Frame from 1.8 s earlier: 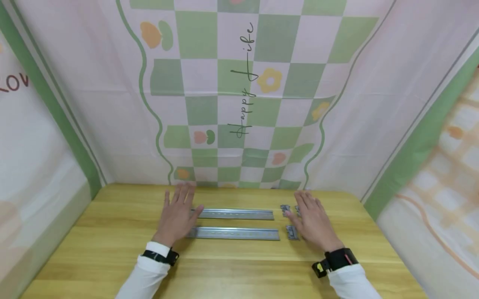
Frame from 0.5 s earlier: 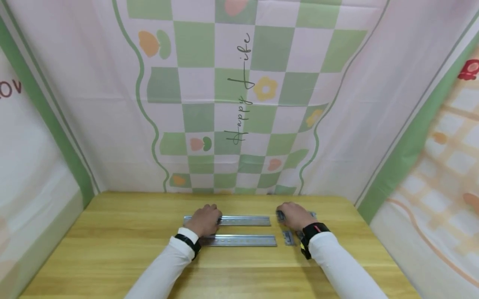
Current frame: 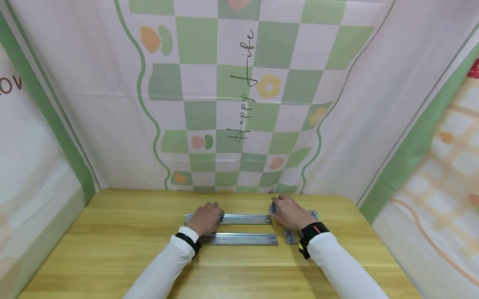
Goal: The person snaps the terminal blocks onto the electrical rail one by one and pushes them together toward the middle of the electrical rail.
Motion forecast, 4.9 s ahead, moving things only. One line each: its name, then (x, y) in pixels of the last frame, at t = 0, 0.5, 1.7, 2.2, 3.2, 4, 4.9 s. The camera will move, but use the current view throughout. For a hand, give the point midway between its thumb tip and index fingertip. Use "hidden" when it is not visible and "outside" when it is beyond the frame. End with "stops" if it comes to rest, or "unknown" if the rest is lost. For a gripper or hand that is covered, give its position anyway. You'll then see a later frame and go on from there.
gray terminal block: (274, 208) (261, 211) (253, 213) (239, 214) (231, 215) stops
right hand: (281, 206) (269, 209) (259, 216) (249, 214) (239, 213) stops

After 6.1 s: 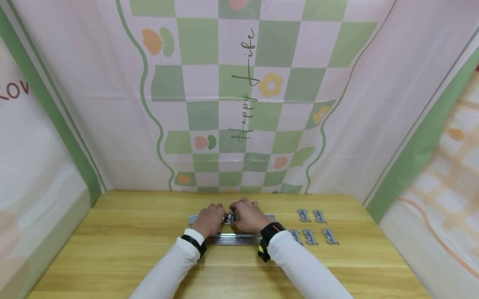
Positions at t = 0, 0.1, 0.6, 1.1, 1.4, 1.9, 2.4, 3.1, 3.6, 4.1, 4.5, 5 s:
gray terminal block: (303, 215) (303, 215) (303, 215) (302, 215) (302, 214) (301, 214) (302, 214) (301, 216) (300, 214) (292, 210) (284, 207) (275, 208)
right hand: (241, 216) (241, 216) (255, 214) (284, 212) (300, 211) (309, 215) (309, 218) (310, 217) (308, 215) (301, 212) (291, 209) (282, 211)

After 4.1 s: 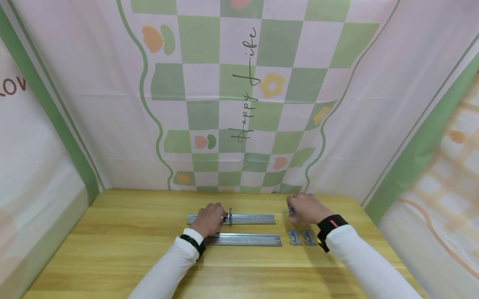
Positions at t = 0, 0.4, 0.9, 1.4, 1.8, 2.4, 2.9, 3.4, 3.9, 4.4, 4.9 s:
gray terminal block: (291, 210) (283, 208) (275, 209) (259, 213) (247, 215) (240, 215) (236, 215) stops
right hand: (300, 212) (290, 210) (282, 212) (268, 214) (257, 215) (249, 213) (246, 212) (244, 212) stops

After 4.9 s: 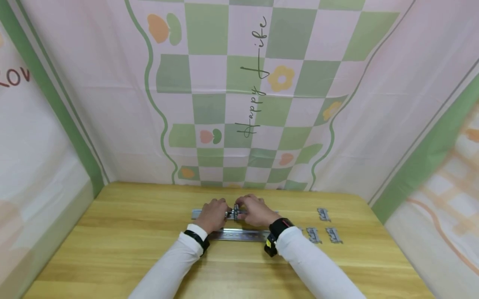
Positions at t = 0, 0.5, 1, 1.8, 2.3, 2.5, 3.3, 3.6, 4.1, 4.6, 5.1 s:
gray terminal block: (323, 214) (323, 214) (323, 214) (323, 214) (323, 214) (323, 214) (322, 215) (322, 215) (319, 213) (304, 204) (282, 202)
right hand: (246, 211) (247, 211) (250, 210) (294, 209) (323, 208) (328, 210) (328, 215) (328, 215) (329, 212) (311, 201) (289, 202)

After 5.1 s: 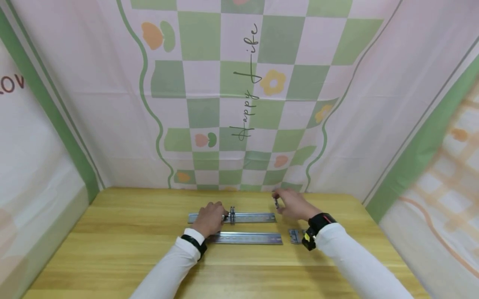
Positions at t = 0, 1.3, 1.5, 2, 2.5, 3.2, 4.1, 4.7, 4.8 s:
gray terminal block: (277, 203) (241, 214) (239, 214) stops
right hand: (284, 204) (250, 212) (249, 212) (246, 213) (246, 214) (246, 214) (248, 219) stops

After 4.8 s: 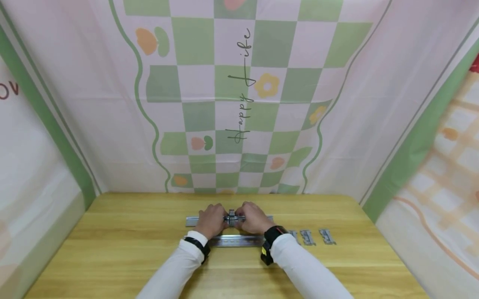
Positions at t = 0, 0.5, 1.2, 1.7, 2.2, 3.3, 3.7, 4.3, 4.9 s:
gray terminal block: (293, 235) (293, 235) (293, 235) (293, 236) (292, 238) (288, 235) (268, 237) (238, 236) (231, 236)
left hand: (236, 224) (235, 224) (235, 225) (233, 223) (236, 244) stops
right hand: (245, 221) (245, 222) (244, 220) (265, 226) (296, 242) (295, 237) (275, 241) (247, 234) (239, 233)

